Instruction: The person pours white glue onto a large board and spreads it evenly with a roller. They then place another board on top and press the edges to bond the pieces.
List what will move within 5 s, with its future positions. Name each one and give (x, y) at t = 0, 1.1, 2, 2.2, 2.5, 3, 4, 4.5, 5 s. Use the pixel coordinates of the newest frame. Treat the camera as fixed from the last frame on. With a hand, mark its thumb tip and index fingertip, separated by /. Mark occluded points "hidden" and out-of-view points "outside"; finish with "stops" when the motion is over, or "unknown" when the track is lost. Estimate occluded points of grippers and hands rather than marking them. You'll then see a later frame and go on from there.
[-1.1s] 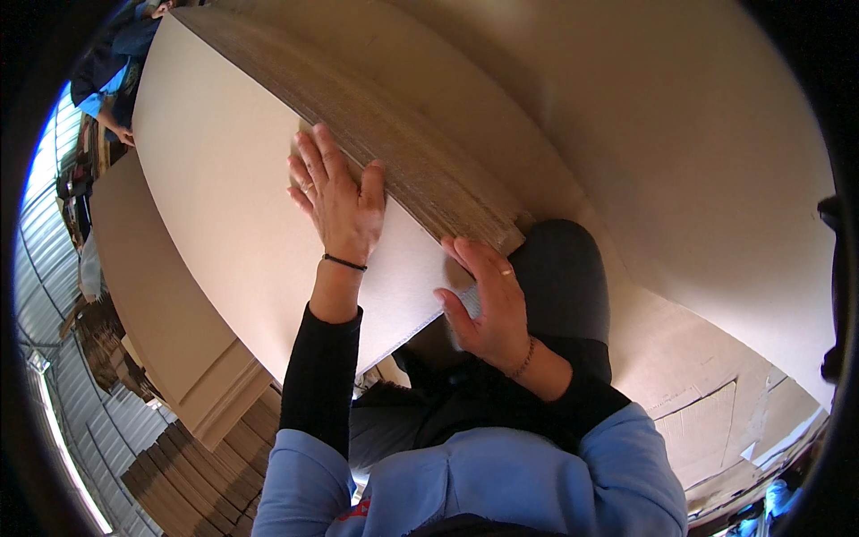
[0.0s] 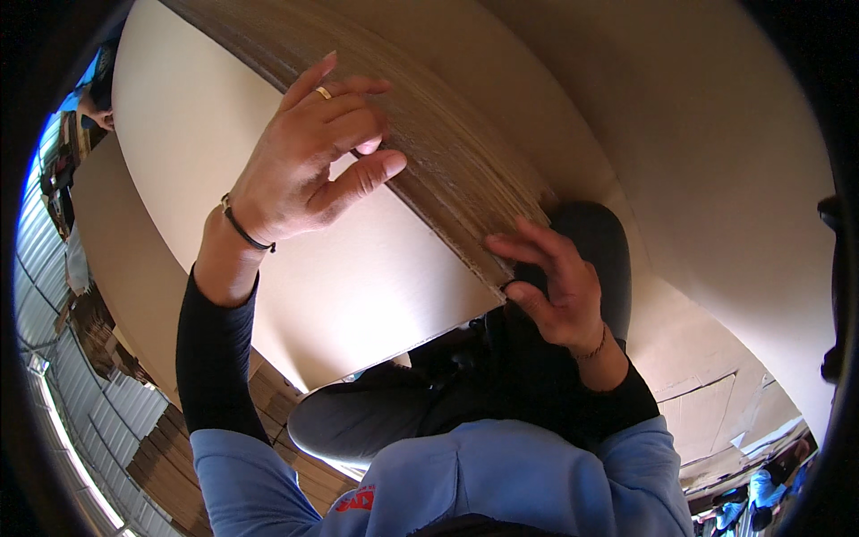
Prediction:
left hand: (401, 170)/(372, 154) (394, 206)/(408, 167) (431, 206)/(411, 199) (438, 205)/(413, 201) (433, 206)/(411, 196) (414, 205)/(445, 186) (387, 211)/(420, 196) (381, 210)/(418, 196) (398, 196)/(440, 186)
right hand: (503, 297)/(518, 221) (504, 283)/(524, 237) (472, 254)/(483, 220) (470, 251)/(483, 222) (461, 258)/(484, 211) (482, 262)/(517, 216) (503, 275)/(517, 223) (500, 274)/(511, 231) (499, 291)/(528, 233)

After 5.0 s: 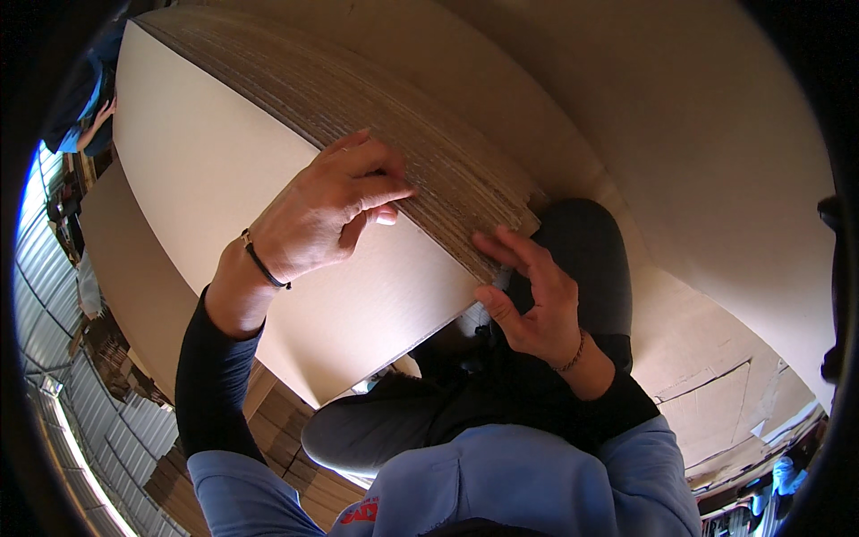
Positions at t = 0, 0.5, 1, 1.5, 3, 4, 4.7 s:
large brown cardboard sheet: (691, 128) (691, 128) (691, 128) (691, 128) hidden (144, 180) (257, 111)
left hand: (378, 208)/(413, 195) (387, 193)/(425, 190) (396, 186)/(383, 118) (323, 288)/(249, 288) unknown

